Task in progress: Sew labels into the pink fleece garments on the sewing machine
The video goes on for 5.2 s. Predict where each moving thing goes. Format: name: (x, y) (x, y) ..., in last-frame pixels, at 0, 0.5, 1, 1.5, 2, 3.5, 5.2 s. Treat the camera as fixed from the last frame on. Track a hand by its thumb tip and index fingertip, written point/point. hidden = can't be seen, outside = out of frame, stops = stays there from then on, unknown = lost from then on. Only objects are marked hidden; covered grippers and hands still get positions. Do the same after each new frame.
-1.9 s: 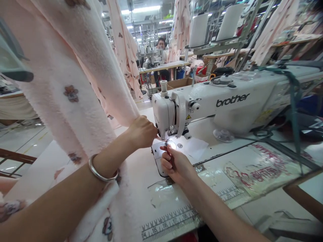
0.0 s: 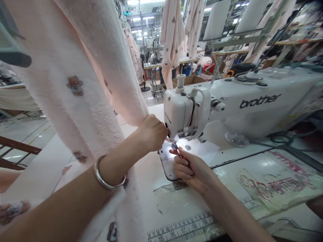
red thread snips: (180, 155) (180, 152) (177, 148) (209, 152) hidden (217, 142) (217, 142)
pink fleece garment with bear print: (86, 84) (88, 78) (101, 82) (74, 70) (57, 44) hidden hidden
left hand: (158, 137)/(156, 140) (159, 137)/(156, 140) (155, 136)/(151, 140) (145, 135)/(141, 138) (115, 95)/(119, 89) (173, 149)/(173, 150) unknown
right hand: (177, 148)/(173, 151) (178, 147)/(176, 152) (178, 147)/(176, 151) (193, 147)/(193, 149) unknown

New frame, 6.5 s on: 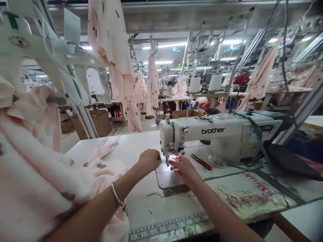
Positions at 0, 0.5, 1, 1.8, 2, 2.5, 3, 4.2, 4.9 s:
red thread snips: (202, 163) (202, 163) (202, 163) (202, 163) (202, 163) (202, 163) (202, 163) (200, 156) (196, 155)
white sewing thread: (164, 160) (171, 159) (170, 160) (167, 162) (167, 162) (166, 163) (167, 162) (174, 162) (172, 162)
left hand: (159, 161)/(160, 162) (168, 158)/(166, 159) (166, 163)/(165, 166) (163, 165)/(162, 166) (163, 165)/(162, 166) (163, 165)/(162, 166) (163, 165)/(161, 166) (175, 162)/(174, 166) (171, 161)/(170, 164)
right hand: (170, 157)/(172, 158) (176, 160)/(178, 160) (173, 156)/(176, 160) (169, 157)/(171, 163) (172, 158)/(173, 163) (169, 162)/(170, 167) (170, 157)/(171, 163) (205, 161)/(199, 161) (193, 156)/(193, 160)

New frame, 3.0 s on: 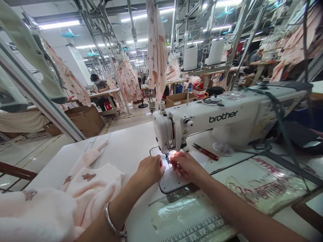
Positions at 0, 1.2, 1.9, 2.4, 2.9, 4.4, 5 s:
red thread snips: (206, 152) (203, 149) (200, 149) (206, 142) stops
white sewing thread: (167, 161) (176, 163) (173, 162) (168, 157) stops
left hand: (162, 166)/(160, 167) (176, 163)/(175, 169) (171, 162)/(171, 165) (167, 157)/(167, 160) stops
right hand: (169, 156)/(172, 163) (211, 154)/(203, 154) (196, 150)/(196, 154) unknown

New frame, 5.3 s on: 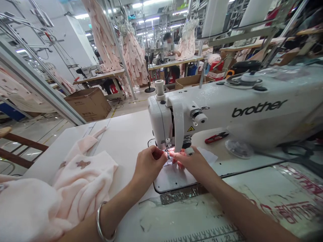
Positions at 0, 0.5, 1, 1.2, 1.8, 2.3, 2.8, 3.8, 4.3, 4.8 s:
white sewing thread: (168, 154) (168, 154) (168, 154) (169, 154) (170, 158) (181, 164) (162, 170) (165, 156) (167, 160) (168, 158)
left hand: (166, 155)/(163, 159) (166, 153)/(164, 157) (167, 153)/(167, 155) (169, 153)/(168, 153) (159, 158)/(159, 159) (166, 156)/(163, 158) (160, 177)/(155, 182) (152, 166)/(149, 172) (165, 155)/(163, 155) (162, 156)/(163, 159)
right hand: (170, 152)/(178, 158) (170, 152)/(177, 156) (172, 153)/(176, 156) (170, 152)/(176, 155) (175, 157)/(178, 163) (198, 171)/(203, 172) (166, 165)/(172, 170) (178, 155)/(181, 161) (168, 166)/(171, 169) (175, 163)/(177, 159)

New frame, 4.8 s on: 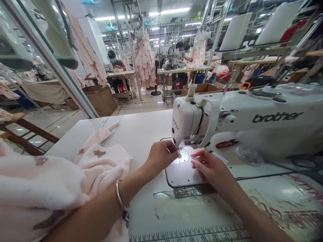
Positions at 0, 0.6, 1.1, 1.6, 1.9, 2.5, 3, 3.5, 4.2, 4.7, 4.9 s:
white sewing thread: (183, 155) (200, 164) (182, 152) (177, 151) stops
left hand: (178, 153)/(177, 155) (186, 175)/(202, 165) (176, 155)/(178, 158) (173, 153)/(175, 156) stops
right hand: (190, 159)/(191, 157) (194, 164)/(198, 172) (193, 147)/(197, 152) (189, 152)/(195, 163) unknown

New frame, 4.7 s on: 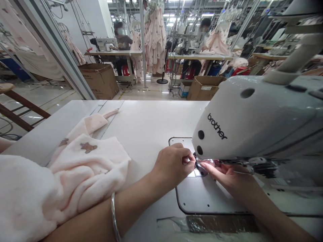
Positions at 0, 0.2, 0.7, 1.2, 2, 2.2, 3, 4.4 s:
left hand: (189, 163)/(191, 165) (189, 163)/(191, 166) (190, 162)/(191, 166) (191, 162)/(191, 166) (191, 162)/(192, 164) (191, 162)/(191, 164) (191, 162)/(193, 163) outside

